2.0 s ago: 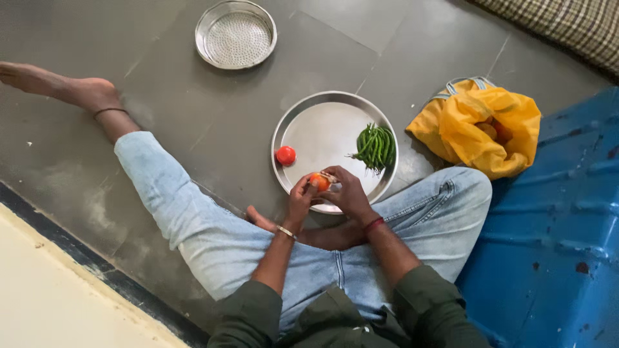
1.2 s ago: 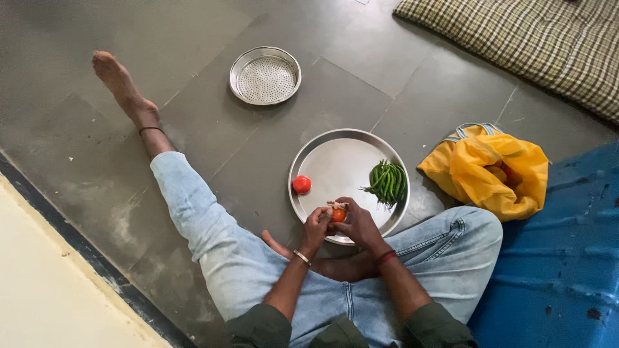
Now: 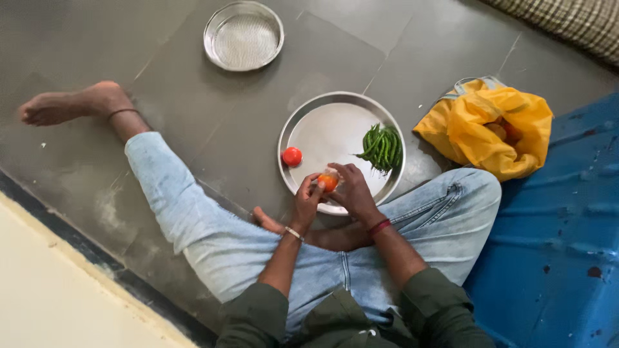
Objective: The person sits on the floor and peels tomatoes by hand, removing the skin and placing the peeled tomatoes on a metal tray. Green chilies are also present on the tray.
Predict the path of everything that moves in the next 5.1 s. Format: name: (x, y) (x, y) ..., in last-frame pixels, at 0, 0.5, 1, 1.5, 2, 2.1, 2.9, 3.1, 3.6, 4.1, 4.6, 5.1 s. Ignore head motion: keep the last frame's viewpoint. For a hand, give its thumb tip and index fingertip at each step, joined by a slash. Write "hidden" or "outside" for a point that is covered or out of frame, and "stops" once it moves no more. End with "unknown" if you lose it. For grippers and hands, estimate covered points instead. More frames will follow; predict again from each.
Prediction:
red tomato: (328, 182) (326, 182) (319, 178) (322, 181) (320, 184) (317, 184) (298, 168) (299, 167) (299, 171) (295, 170) (288, 168) (285, 169)
small pale scrap of peel: (333, 172) (331, 173) (327, 174) (326, 175) (333, 183) (333, 184) (338, 183) (380, 154) hidden hidden hidden hidden
left hand: (321, 183)/(322, 176) (327, 188)/(320, 173) (321, 189)/(313, 172) (323, 188)/(314, 173) (325, 184)/(320, 180) (325, 185)/(313, 175) (298, 182)/(297, 160) (303, 182)/(299, 159) (307, 183)/(289, 161) (304, 181)/(287, 165) (298, 179)/(282, 164) (295, 179)/(279, 164)
right hand: (325, 195)/(329, 164) (327, 193)/(330, 169) (324, 198)/(327, 166) (323, 200)/(324, 168) (324, 193)/(331, 179) (325, 193)/(331, 180) (336, 186)/(337, 180) (381, 155)/(383, 151) (500, 118)/(511, 120) (495, 114)/(502, 117) (494, 118)/(497, 133) (491, 117)/(500, 127)

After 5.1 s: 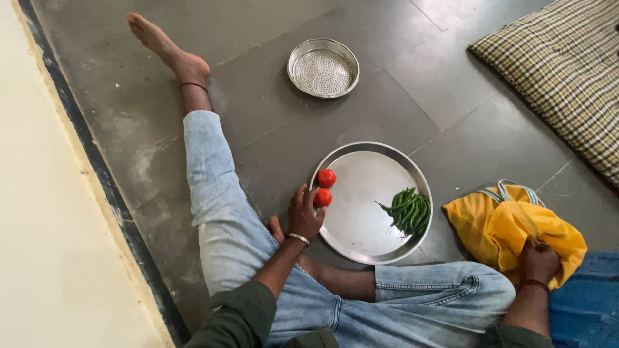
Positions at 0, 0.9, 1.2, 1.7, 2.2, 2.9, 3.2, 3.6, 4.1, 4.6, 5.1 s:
red tomato: hidden hidden (552, 236) (342, 221) (348, 221) (354, 232) (357, 229) (355, 229) (355, 229) (351, 228) (348, 231)
small pale scrap of peel: hidden hidden (564, 245) (365, 227) (358, 222) (358, 224) (363, 222) (360, 224) (361, 218) (355, 221) (354, 224)
left hand: (324, 209)/(316, 190) (324, 206)/(313, 189) (323, 199)/(313, 187) (337, 212)/(347, 213) (351, 229)/(351, 213) (344, 218)/(353, 231) (347, 220)/(355, 226) (345, 220)/(353, 221) (344, 218)/(355, 220) (341, 214)/(353, 223) (339, 215)/(350, 225)
right hand: (527, 225)/(532, 238) (530, 234)/(529, 242) (553, 232)/(549, 235) (366, 231)/(363, 223) (360, 229)/(360, 214) (347, 245)/(356, 220) (355, 240)/(358, 217) (355, 239)/(359, 216) (350, 243)/(359, 215) (351, 243)/(354, 217) (348, 244)/(354, 220)

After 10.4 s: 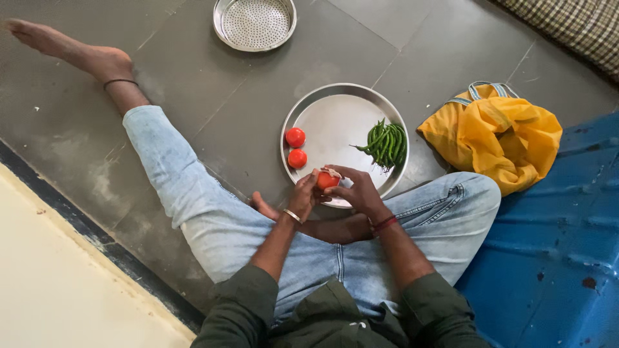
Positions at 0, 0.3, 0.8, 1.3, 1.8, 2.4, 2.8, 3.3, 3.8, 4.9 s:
left hand: (313, 170)/(329, 174) (317, 173)/(334, 178) (326, 178)/(327, 174) (332, 190)/(327, 173) (329, 188)/(327, 169) (326, 180)/(321, 167) (321, 177)/(325, 173) (326, 180)/(322, 175) (321, 173)/(319, 178) (322, 174)/(331, 170)
right hand: (328, 192)/(328, 168) (333, 179)/(331, 161) (329, 186)/(327, 162) (326, 198)/(328, 167) (328, 195)/(334, 169) (326, 195)/(330, 169) (328, 189)/(333, 168) (334, 181)/(334, 167) (325, 194)/(326, 162) (325, 194)/(329, 161)

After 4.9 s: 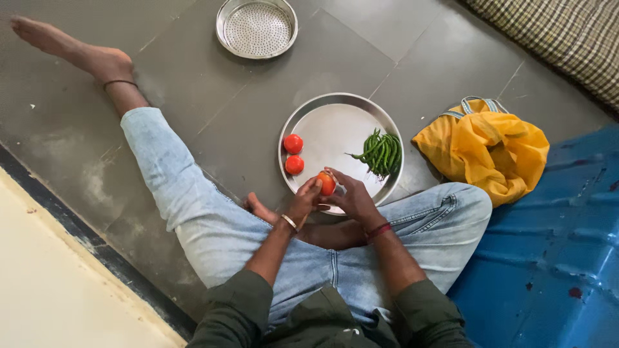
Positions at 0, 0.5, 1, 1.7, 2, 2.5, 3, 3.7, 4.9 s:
left hand: (319, 181)/(327, 177) (317, 181)/(326, 178) (311, 177)/(329, 183) (308, 177)/(327, 178) (313, 179)/(329, 181) (307, 175)/(327, 179) (323, 188)/(321, 173) (321, 187)/(321, 181) (315, 180)/(326, 181)
right hand: (322, 200)/(327, 168) (325, 193)/(325, 170) (322, 202)/(323, 176) (325, 201)/(326, 176) (331, 190)/(329, 178) (327, 198)/(328, 179) (322, 209)/(326, 177) (334, 191)/(333, 174) (327, 198)/(329, 171)

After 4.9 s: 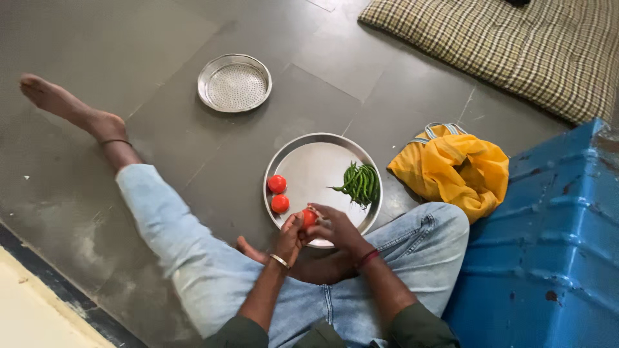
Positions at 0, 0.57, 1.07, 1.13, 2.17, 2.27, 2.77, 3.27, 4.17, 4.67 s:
left hand: (299, 215)/(309, 215) (299, 214)/(312, 218) (296, 216)/(312, 227) (298, 217)/(314, 229) (297, 217)/(306, 212) (297, 217)/(308, 215) (313, 228)/(310, 220) (296, 214)/(308, 219) (297, 217)/(307, 217) (301, 220)/(306, 220)
right hand: (312, 231)/(310, 205) (311, 232)/(309, 208) (319, 220)/(314, 207) (319, 217)/(315, 207) (311, 228)/(309, 208) (315, 224)/(312, 205) (307, 230)/(302, 207) (313, 219)/(312, 208) (310, 232)/(307, 209) (307, 231)/(307, 204)

